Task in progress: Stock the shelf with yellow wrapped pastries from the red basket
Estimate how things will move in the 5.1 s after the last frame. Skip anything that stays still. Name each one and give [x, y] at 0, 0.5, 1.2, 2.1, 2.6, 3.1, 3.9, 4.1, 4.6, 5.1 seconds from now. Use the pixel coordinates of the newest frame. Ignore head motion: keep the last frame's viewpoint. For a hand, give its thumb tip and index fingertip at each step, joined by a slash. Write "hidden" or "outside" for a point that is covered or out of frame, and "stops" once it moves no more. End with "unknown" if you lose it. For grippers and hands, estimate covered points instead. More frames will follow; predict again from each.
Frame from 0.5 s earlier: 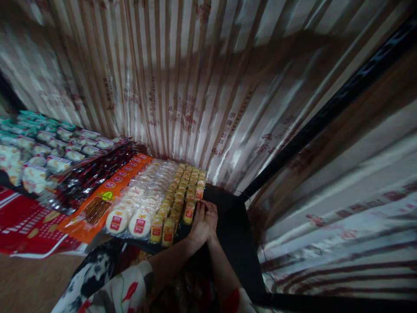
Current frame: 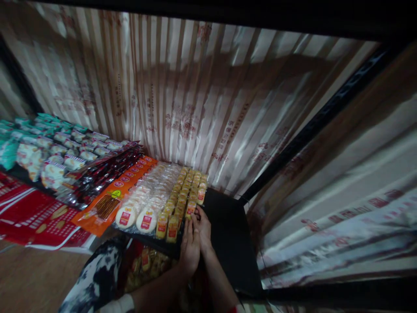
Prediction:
yellow wrapped pastry: hidden hidden hidden hidden hidden hidden [183, 260] [190, 248] [204, 226] [205, 220]
left hand: [195, 230]/[192, 219] [193, 223]/[191, 214] [188, 266]/[191, 247] unknown
right hand: [194, 214]/[194, 206] [193, 213]/[194, 207] [190, 249]/[189, 234] [164, 275]/[163, 256] [162, 264]/[159, 255] [164, 266]/[162, 253] [181, 273]/[179, 263] [190, 260]/[189, 252] [204, 233]/[203, 231] [205, 224]/[205, 224]

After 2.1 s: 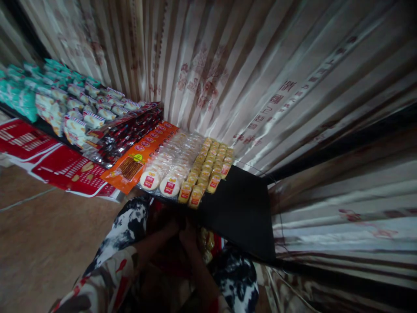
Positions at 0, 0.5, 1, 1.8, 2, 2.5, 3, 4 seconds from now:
yellow wrapped pastry: hidden hidden hidden [204, 226] [212, 217] [227, 200] [229, 194] [229, 196]
right hand: [183, 231]/[181, 216] [181, 222]/[177, 215] [185, 226]/[182, 215] [207, 239]/[204, 229] [215, 229]/[213, 222] [230, 208]/[227, 204] [233, 200]/[231, 199] [233, 199]/[232, 194]

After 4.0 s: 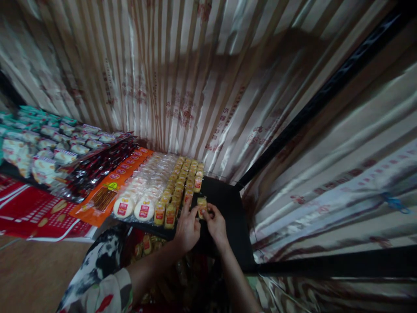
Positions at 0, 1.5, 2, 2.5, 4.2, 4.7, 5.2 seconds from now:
yellow wrapped pastry: [202, 208] [197, 189] stops
yellow wrapped pastry: hidden hidden hidden hidden [158, 273] [162, 270] [173, 278]
left hand: [194, 221]/[200, 208] [199, 217]/[199, 209] [152, 268]/[161, 261] [155, 286]/[163, 281] [151, 255]/[156, 260] [152, 250]/[155, 260] unknown
right hand: [204, 210]/[204, 205] [201, 197]/[204, 194] [167, 261]/[164, 258] [167, 286]/[160, 272] unknown

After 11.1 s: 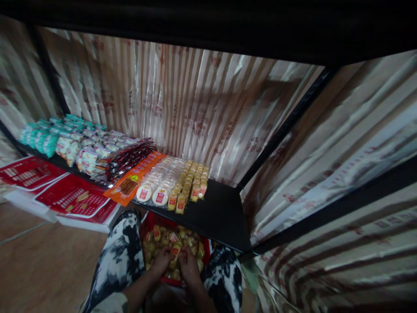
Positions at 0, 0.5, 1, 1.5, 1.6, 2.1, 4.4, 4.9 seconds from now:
yellow wrapped pastry: [175, 253] [177, 250] [187, 246] [202, 226] [203, 224] [210, 222] hidden [211, 176]
left hand: [173, 256]/[175, 252] [174, 258]/[175, 248] [182, 254]/[186, 241] [198, 229]/[198, 217] [198, 226]/[200, 217] [209, 211]/[216, 206] unknown
right hand: [181, 253]/[179, 251] [181, 254]/[182, 252] [190, 252]/[189, 248] [210, 222]/[208, 225] [212, 221]/[211, 222] [215, 218]/[214, 211] unknown

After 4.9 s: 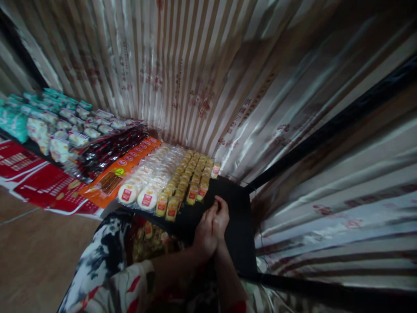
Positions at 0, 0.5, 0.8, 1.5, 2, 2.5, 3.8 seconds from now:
yellow wrapped pastry: hidden hidden hidden [175, 259] [184, 250] [210, 235] [218, 176]
left hand: [217, 219]/[219, 205] [165, 256]/[169, 247] [168, 256]/[167, 248] [173, 254]/[166, 248] [181, 254]/[177, 231] [211, 245]/[200, 235] unknown
right hand: [215, 204]/[215, 198] [177, 262]/[174, 247] [172, 263]/[169, 253] [177, 268]/[177, 253] [195, 258]/[197, 243] [213, 241]/[216, 232] [218, 177]/[221, 173]

